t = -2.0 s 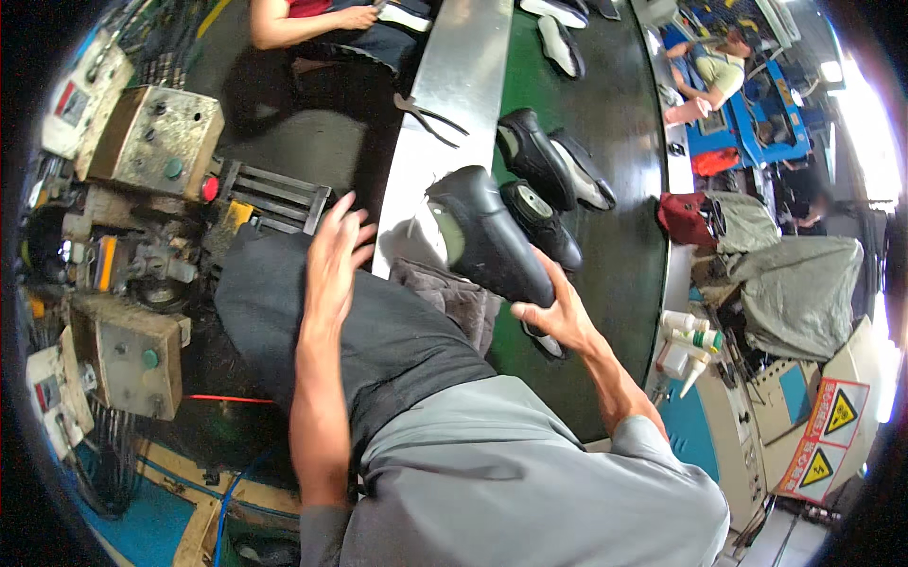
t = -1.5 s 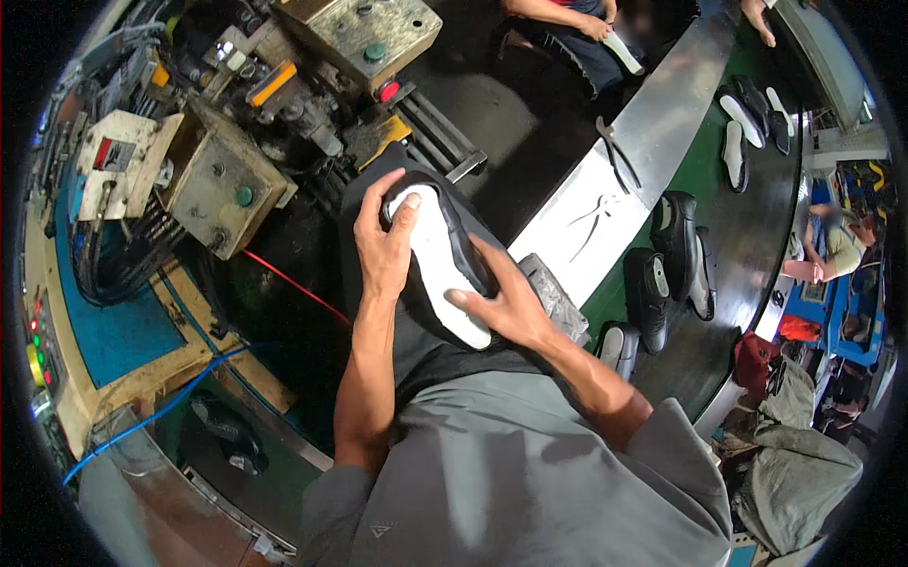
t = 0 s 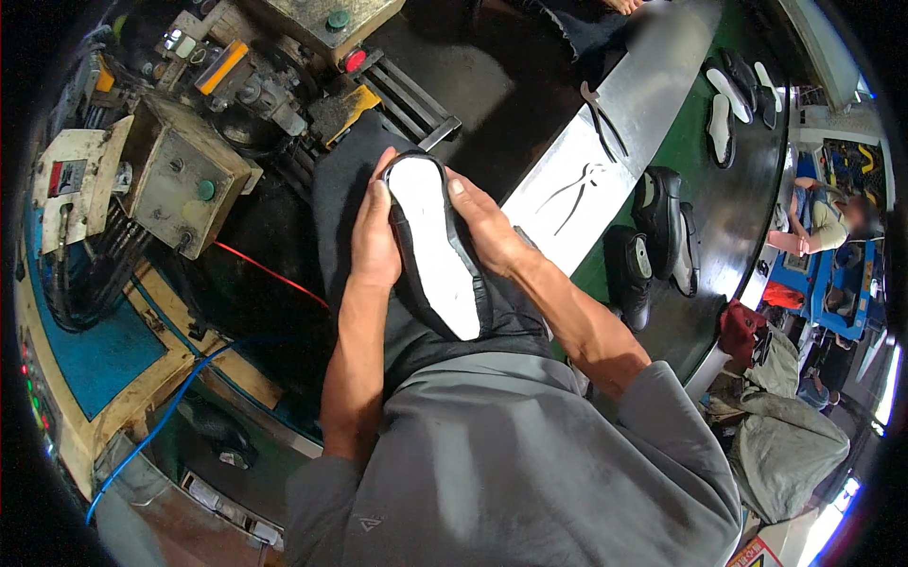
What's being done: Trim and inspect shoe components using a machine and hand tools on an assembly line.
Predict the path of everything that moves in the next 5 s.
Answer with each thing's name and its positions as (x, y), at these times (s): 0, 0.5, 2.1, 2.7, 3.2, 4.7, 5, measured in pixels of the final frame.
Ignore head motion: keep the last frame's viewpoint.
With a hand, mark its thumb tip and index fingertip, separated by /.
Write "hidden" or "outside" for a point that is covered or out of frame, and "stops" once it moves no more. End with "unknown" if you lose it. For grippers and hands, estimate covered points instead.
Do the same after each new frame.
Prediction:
black shoe with white insole: (434, 244) (427, 223) (149, 48) (121, 23) (132, 26) stops
black shoe with white insole: (627, 355) (627, 355) hidden hidden hidden (618, 227) (519, 174)
left hand: (373, 176)/(393, 152) (390, 166)/(380, 153) (332, 195)/(316, 179) (330, 198)/(314, 179) (321, 193)/(309, 174) (467, 204)/(459, 158) (496, 205)/(481, 168)
right hand: (455, 178)/(433, 171) (458, 316)/(426, 264) (202, 106)/(156, 79) (132, 62)/(116, 42) (170, 85)/(155, 58) (610, 245)/(628, 227) (525, 186)/(522, 165)

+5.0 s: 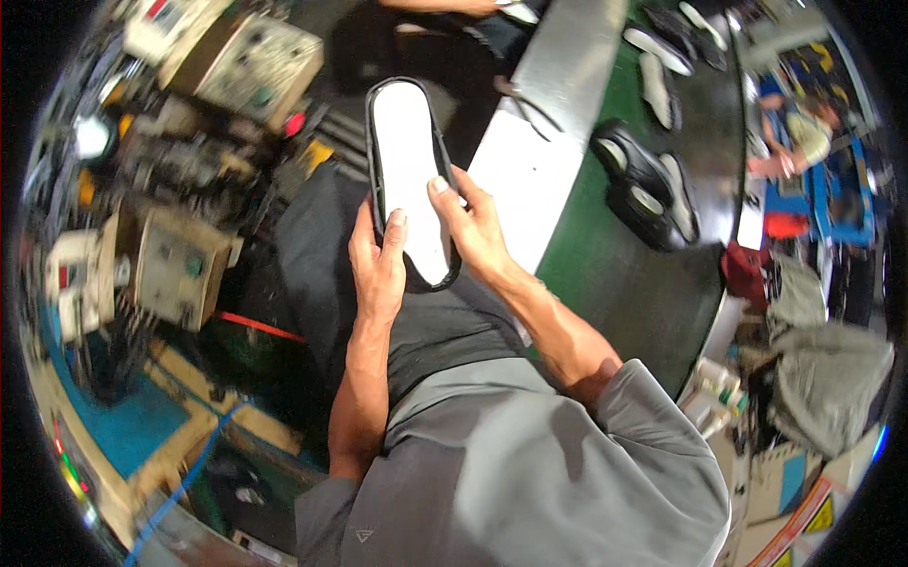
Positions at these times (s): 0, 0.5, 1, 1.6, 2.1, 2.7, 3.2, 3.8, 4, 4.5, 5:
black shoe with white insole: (94, 136) (94, 136) (94, 136) (94, 136) (94, 136) (94, 136) (94, 136) (94, 136) (143, 153) (133, 284) (247, 315)
black shoe with white insole: (411, 181) (380, 265) (358, 282) (352, 285) (358, 282) (378, 273) (377, 264) (362, 221) (336, 161) (113, 144) (115, 161)
left hand: (406, 216)/(393, 187) (373, 306)/(368, 265) (320, 244)/(319, 213) (314, 239)/(300, 220) (315, 243)/(310, 218) (340, 233)/(335, 214) (380, 295)/(344, 257) (247, 250)/(258, 234) (118, 188)/(139, 175) (137, 331)/(171, 267) (258, 330)/(281, 310)
right hand: (433, 190)/(437, 172) (427, 274)/(412, 257) (409, 302)/(400, 254) (327, 266)/(329, 205) (337, 267)/(323, 203) (355, 237)/(343, 193) (413, 296)/(422, 245) (417, 291)/(380, 246) (393, 248)/(354, 200) (164, 184)/(124, 169) (165, 205)/(128, 187)

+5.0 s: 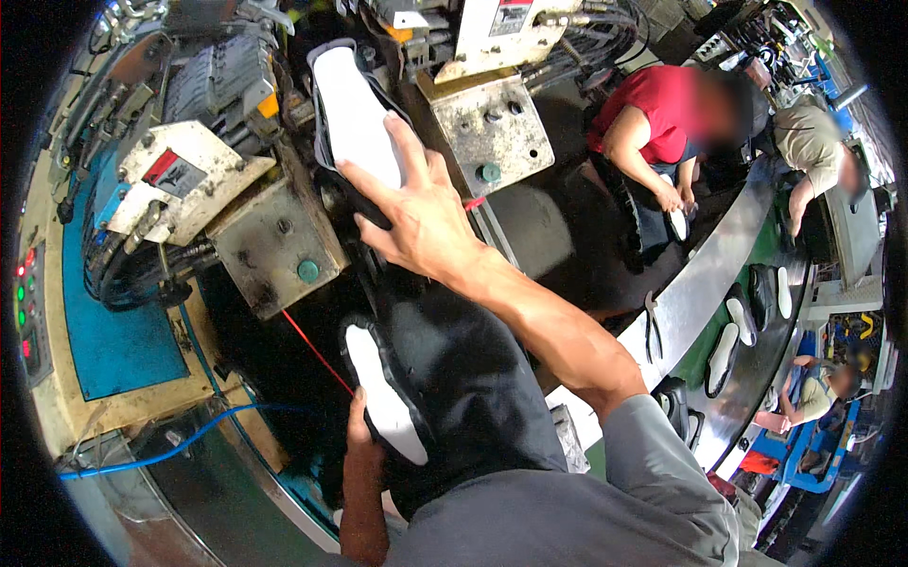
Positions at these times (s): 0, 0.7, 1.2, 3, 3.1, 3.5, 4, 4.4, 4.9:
black shoe with white insole: (383, 391) (401, 381) (401, 358) hidden hidden hidden hidden hidden hidden
black shoe with white insole: (357, 125) (340, 75) (316, 34) (332, 49) stops
black shoe with white insole: (674, 467) (674, 467) (674, 467) (674, 467) (674, 467) (649, 468) (635, 485) (653, 499) (649, 522)
left hand: (358, 388)/(383, 377) (373, 375)/(383, 365) (371, 358)/(389, 348) (277, 384)/(272, 363) (351, 347)/(357, 329) (433, 346)/(435, 330) (456, 357)/(458, 341) (566, 415)/(568, 383) (535, 415)/(528, 375)
right hand: (370, 227)/(345, 168) (337, 142)/(318, 90) (307, 98)/(296, 51) (529, 407)/(524, 387) (585, 417)/(587, 404) (623, 482)/(655, 472) (581, 483)/(610, 485) (609, 480)/(600, 460) (552, 406)/(559, 375)

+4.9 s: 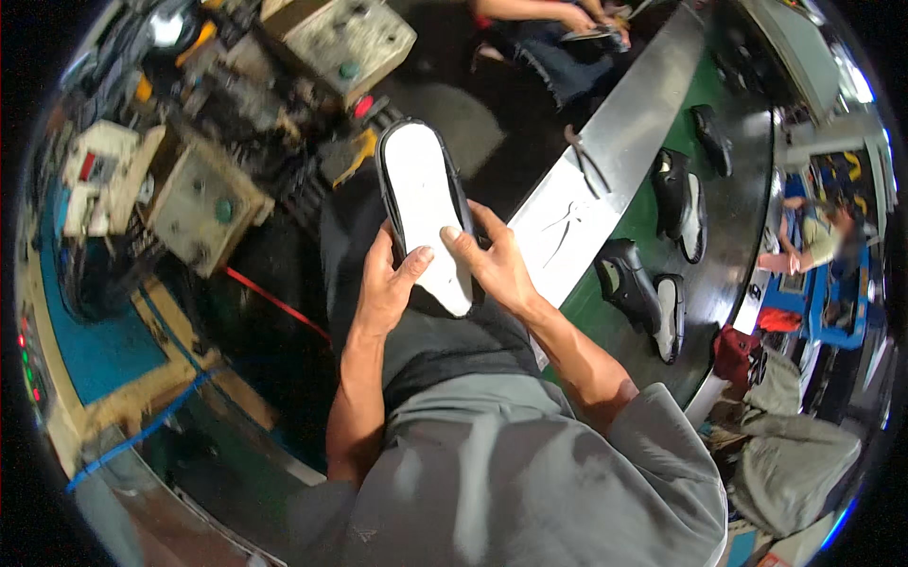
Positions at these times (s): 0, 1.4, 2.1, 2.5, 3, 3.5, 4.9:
black shoe with white insole: (427, 215) (416, 255) (432, 249) (435, 257) (433, 264) (428, 257) (409, 237)
left hand: (424, 244)/(417, 212) (391, 220)/(386, 194) (376, 232)/(379, 201) (391, 222)/(390, 200) (395, 230)/(395, 206) (425, 306)/(403, 266) (371, 205)/(374, 196)
right hand: (446, 231)/(462, 209) (399, 254)/(412, 191) (411, 258)/(402, 182) (403, 241)/(403, 191) (411, 239)/(406, 192) (458, 300)/(465, 259) (475, 325)/(437, 300)

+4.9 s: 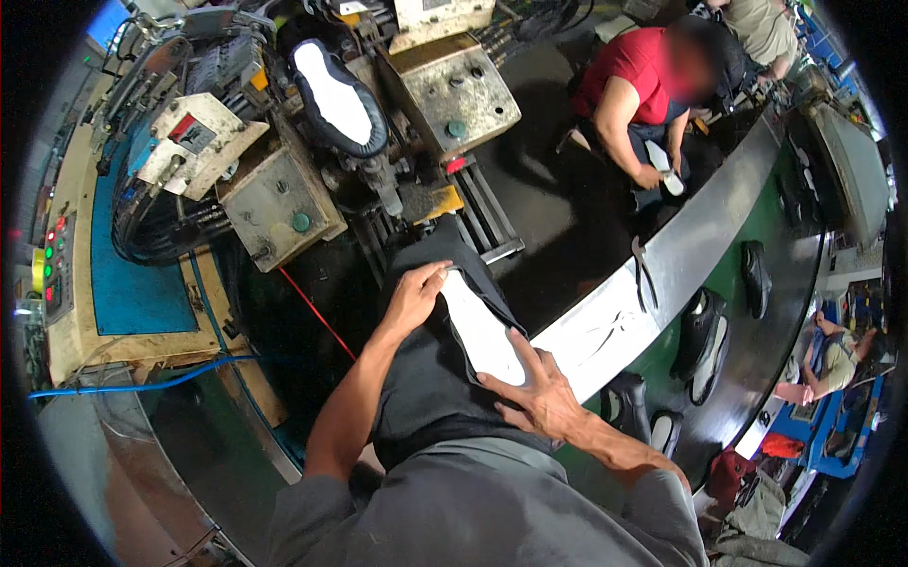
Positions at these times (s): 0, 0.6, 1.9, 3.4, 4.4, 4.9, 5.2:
black shoe with white insole: (336, 96) (302, 123) (361, 302) (330, 358) (332, 372) hidden hidden
black shoe with white insole: (482, 329) (388, 101) (279, 33) hidden hidden hidden hidden
left hand: (444, 272)/(449, 264) (282, 122)/(306, 117) (329, 300)/(373, 295) (348, 394)/(318, 350) (326, 395)/(342, 366) (209, 400)/(205, 394) (301, 331)/(304, 317)
right hand: (505, 407)/(481, 378) (415, 210)/(384, 155) (303, 97)/(285, 62) (357, 353)/(351, 335) (412, 403)/(399, 361) (539, 332)/(536, 315) (643, 419)/(651, 417)

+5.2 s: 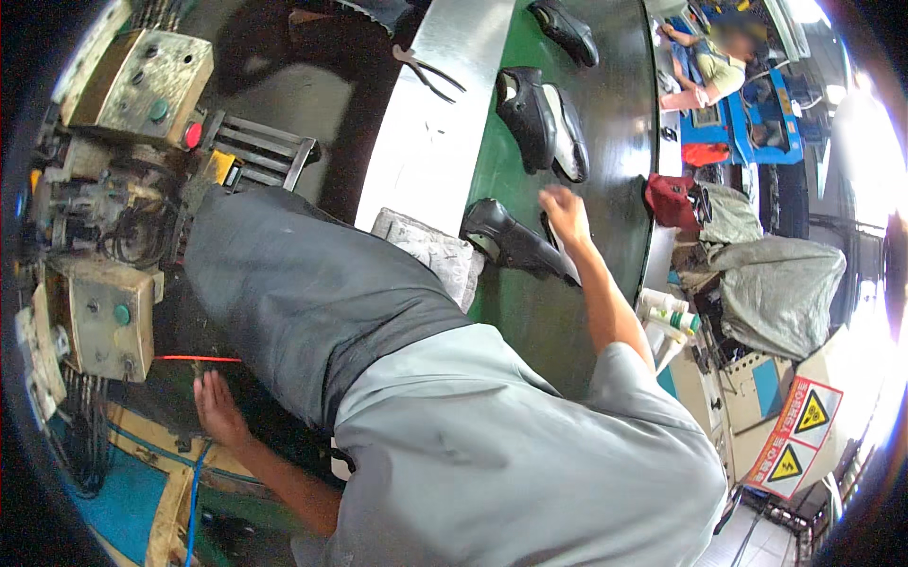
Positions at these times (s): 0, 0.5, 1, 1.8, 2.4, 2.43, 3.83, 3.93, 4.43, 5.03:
black shoe with white insole: hidden hidden hidden hidden hidden hidden (66, 416) (105, 425) (152, 391) (153, 333)
black shoe with white insole: (514, 241) (507, 247) (376, 208) (293, 287) (282, 266) (282, 264) hidden hidden hidden hidden
left hand: (204, 398)/(198, 384) (228, 264)/(224, 247) (277, 147)/(308, 131) (219, 267)/(210, 239) (244, 240)/(223, 229) (241, 238)/(220, 227) (124, 458)/(131, 367) (155, 452)/(159, 377) (177, 400)/(195, 348) (174, 356)/(193, 318)
right hand: (534, 200)/(542, 193) (514, 292)/(531, 263) (415, 260)/(421, 204) (255, 269)/(240, 212) (339, 314)/(290, 276) (357, 322)/(301, 297) (71, 245)/(36, 242) (72, 248)/(37, 242) unknown

